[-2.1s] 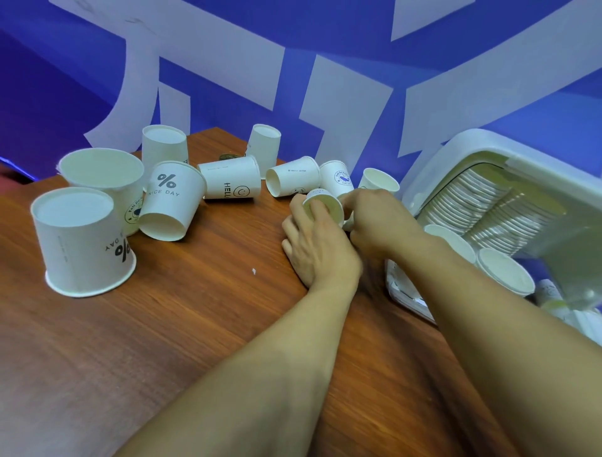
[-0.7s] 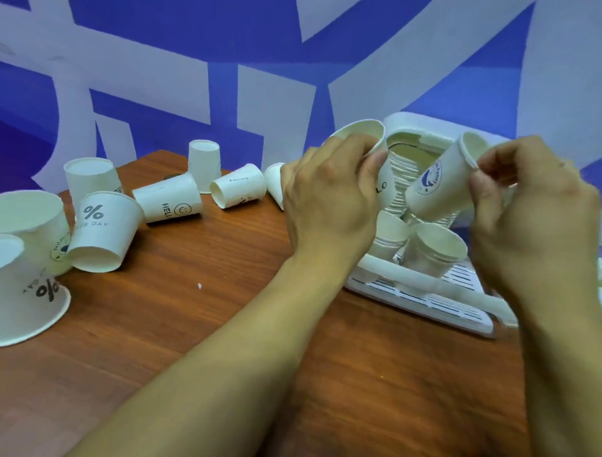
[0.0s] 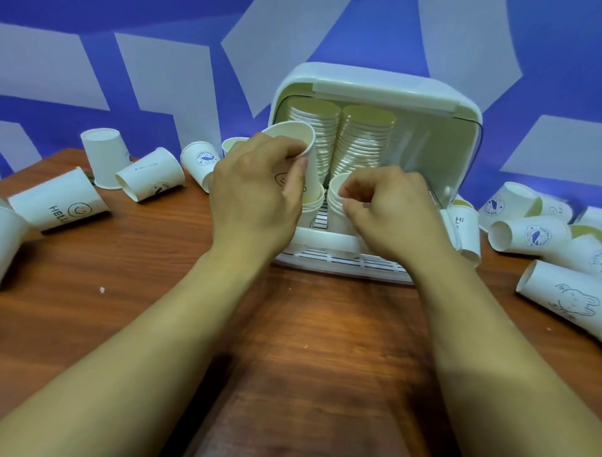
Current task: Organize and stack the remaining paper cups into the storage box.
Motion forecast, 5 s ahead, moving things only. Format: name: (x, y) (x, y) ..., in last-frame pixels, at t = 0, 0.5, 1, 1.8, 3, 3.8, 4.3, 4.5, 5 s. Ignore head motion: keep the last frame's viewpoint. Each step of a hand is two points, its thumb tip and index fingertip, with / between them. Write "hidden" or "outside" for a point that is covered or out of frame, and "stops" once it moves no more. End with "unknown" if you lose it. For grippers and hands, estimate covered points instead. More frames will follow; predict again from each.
white HELLO paper cup: (294, 160) (307, 190) stops
paper cup with percent sign: outside outside outside outside outside outside outside (115, 187) (334, 130)
paper cup with dark whale logo: outside outside outside outside outside outside (36, 119) (201, 84) (379, 139)
left hand: (299, 155)/(304, 145) (310, 191)/(319, 182) (316, 198)/(322, 181) outside outside outside outside (41, 202)/(34, 201) (331, 112)/(337, 105)
right hand: (346, 200)/(338, 197) (344, 196)/(339, 204) (339, 192)/(337, 185) outside outside outside outside (209, 66)/(205, 61) (396, 121)/(384, 117)

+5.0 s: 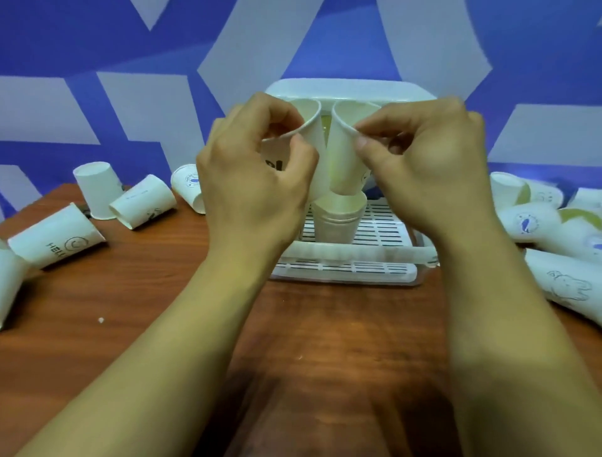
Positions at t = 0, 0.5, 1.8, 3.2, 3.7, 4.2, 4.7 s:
paper cup with percent sign: (303, 146) (272, 155) (295, 203) hidden hidden hidden hidden
paper cup with dark whale logo: (350, 149) (344, 153) (321, 207) hidden hidden hidden hidden
paper cup with percent sign: (11, 283) (11, 283) (11, 283) outside outside (33, 318) (56, 316)
left hand: (292, 132)/(298, 125) (265, 146)/(267, 140) (292, 199)/(297, 199) outside outside outside outside
right hand: (359, 132)/(348, 129) (350, 156)/(340, 153) (328, 202)/(329, 217) outside outside outside outside

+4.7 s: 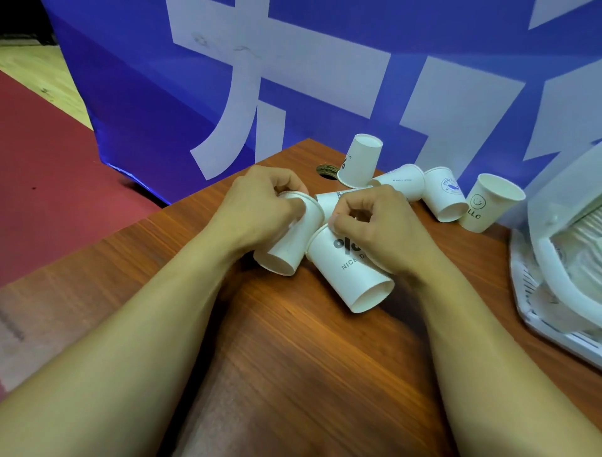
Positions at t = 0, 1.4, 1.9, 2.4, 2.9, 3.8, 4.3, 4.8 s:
white HELLO paper cup: (290, 236) outside outside outside outside outside outside hidden
paper cup with percent sign: (350, 269) outside outside outside outside outside outside hidden
white HELLO paper cup: (334, 202) (334, 202) (334, 202) (334, 202) (334, 202) (359, 201) (353, 206) outside
white paper cup with black print: (400, 182) (400, 182) (400, 182) (400, 182) (400, 182) (393, 185) (390, 185) outside
left hand: (300, 203)/(311, 203) outside outside outside outside (361, 204)/(375, 181) (370, 186)/(364, 175) outside
right hand: (332, 219)/(337, 235) outside outside outside outside (404, 173)/(422, 167) (409, 169)/(413, 171) outside

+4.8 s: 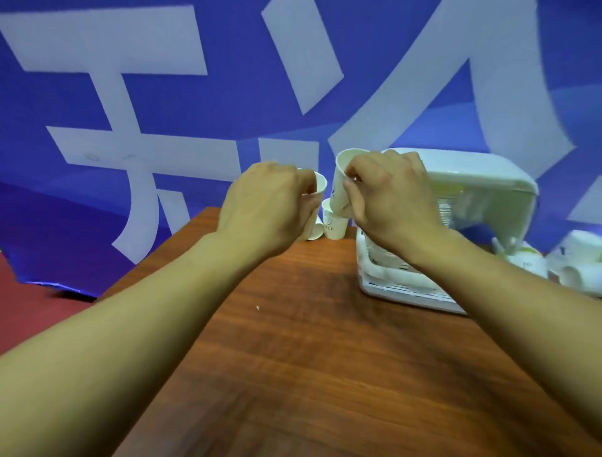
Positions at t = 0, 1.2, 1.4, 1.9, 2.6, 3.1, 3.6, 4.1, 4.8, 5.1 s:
white HELLO paper cup: (313, 203) (399, 223) (394, 234) (391, 234) (391, 234) (391, 234) (391, 234) (391, 234) hidden hidden
white paper cup with black print: (346, 183) (431, 228) (423, 238) (430, 240) (430, 240) (430, 240) (430, 240) (430, 240) hidden hidden
white paper cup with black print: (242, 215) (242, 215) (242, 215) (242, 215) (242, 215) (249, 213) (273, 230) (290, 249) (386, 192) (400, 197)
paper cup with blue whale logo: (315, 229) (315, 229) (315, 229) (315, 229) (315, 229) (293, 217) (296, 234) (305, 241) (413, 196) (440, 200)
left hand: (319, 187)/(307, 189) (414, 225)/(401, 230) (405, 233)/(397, 237) (393, 230)/(391, 221) (243, 205)/(229, 185) (260, 216)/(244, 200) (276, 226)/(271, 231) (285, 245)/(290, 232) (392, 193)/(392, 189) (399, 203)/(409, 193)
right hand: (351, 179)/(354, 179) (431, 232)/(436, 235) (421, 236)/(425, 239) (416, 233)/(419, 232) (283, 213)/(285, 197) (295, 226)/(293, 209) (291, 245)/(301, 221) (308, 242)/(312, 227) (414, 187)/(426, 188) (440, 202)/(455, 204)

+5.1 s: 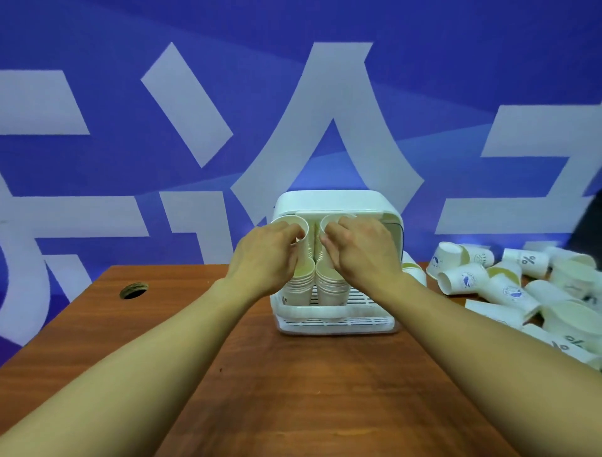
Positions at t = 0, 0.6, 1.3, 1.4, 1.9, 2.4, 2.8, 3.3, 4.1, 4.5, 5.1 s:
white paper cup with black print: (294, 240) (304, 270) (295, 269) (295, 269) (295, 269) (295, 269) (295, 269) hidden hidden hidden hidden
paper cup with blue whale logo: (329, 237) (325, 270) hidden hidden hidden hidden (337, 272) stops
white HELLO paper cup: (251, 254) (251, 254) (251, 254) (257, 257) (250, 247) (256, 214) (299, 234) (301, 240) (307, 238) (311, 236) (303, 235)
white paper cup with Hi print: (414, 275) (414, 275) (414, 275) (414, 275) (414, 275) (414, 275) (414, 275) (414, 282) (414, 292) (417, 299) (384, 221)
left hand: (293, 246)/(302, 236) (305, 272)/(304, 274) (254, 253)/(255, 247) (255, 257)/(254, 247) (251, 256)/(250, 258) (263, 227)/(262, 227) (298, 243)/(299, 240) (299, 245)/(297, 250) (308, 242)/(307, 243) (313, 241)/(311, 243) (303, 239)/(302, 241)
right hand: (327, 241)/(337, 243) (319, 269)/(331, 278) (301, 257)/(303, 252) (299, 259)/(300, 255) (308, 261)/(309, 255) (316, 246)/(316, 241) (339, 251)/(340, 244) (382, 263)/(382, 256) (417, 282)/(409, 262) (411, 292)/(412, 267) (389, 229)/(390, 222)

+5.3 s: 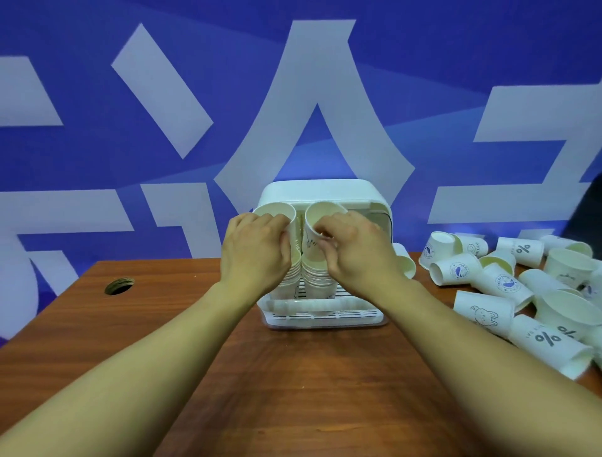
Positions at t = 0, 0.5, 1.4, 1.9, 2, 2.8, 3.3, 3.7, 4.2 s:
white HELLO paper cup: (281, 228) (279, 232) (292, 261) (282, 262) stops
white paper cup with Hi print: (321, 233) (315, 263) (318, 260) (323, 263) stops
white paper cup: (403, 261) (403, 261) (403, 261) (403, 261) (403, 261) (403, 261) (416, 261) (428, 269) (442, 277)
paper cup with cartoon animal drawing: (483, 313) (483, 313) (483, 313) (483, 313) (483, 313) (483, 313) (477, 291) (481, 282) (491, 280)
left hand: (280, 232)/(279, 234) (277, 235)/(280, 225) (297, 268)/(298, 254) (446, 290)/(449, 270) (449, 290)/(449, 272) (444, 278)/(437, 268) (447, 287)/(422, 271) (440, 287)/(434, 268) (451, 297)/(447, 289)
right hand: (321, 240)/(319, 236) (308, 262)/(311, 269) (311, 265)/(310, 269) (486, 275)/(490, 265) (489, 287)/(494, 276) (469, 307)/(479, 295) (469, 312)/(465, 291) (477, 293)/(475, 281) (465, 292)/(514, 270)

